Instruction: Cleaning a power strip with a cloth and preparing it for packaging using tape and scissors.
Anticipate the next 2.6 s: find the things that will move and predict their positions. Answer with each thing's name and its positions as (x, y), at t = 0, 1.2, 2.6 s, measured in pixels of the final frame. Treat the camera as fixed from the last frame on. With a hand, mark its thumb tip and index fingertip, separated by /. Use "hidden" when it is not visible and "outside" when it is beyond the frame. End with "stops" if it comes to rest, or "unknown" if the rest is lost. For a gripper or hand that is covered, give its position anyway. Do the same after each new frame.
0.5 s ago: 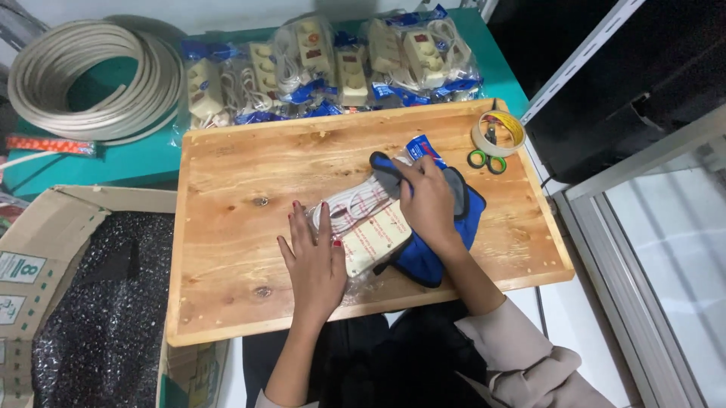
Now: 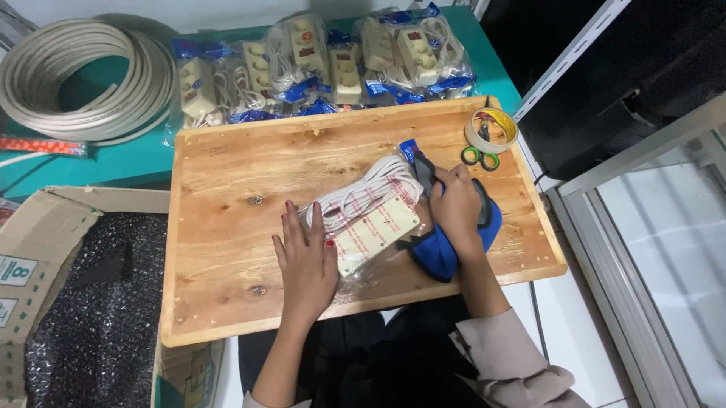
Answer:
blue and gray cloth: (456, 224) (457, 194) (495, 262)
left hand: (329, 248)/(318, 203) (400, 229)/(392, 187) (401, 232)/(393, 188)
right hand: (440, 184)/(433, 175) (411, 160)/(414, 155) (444, 239)/(434, 235)

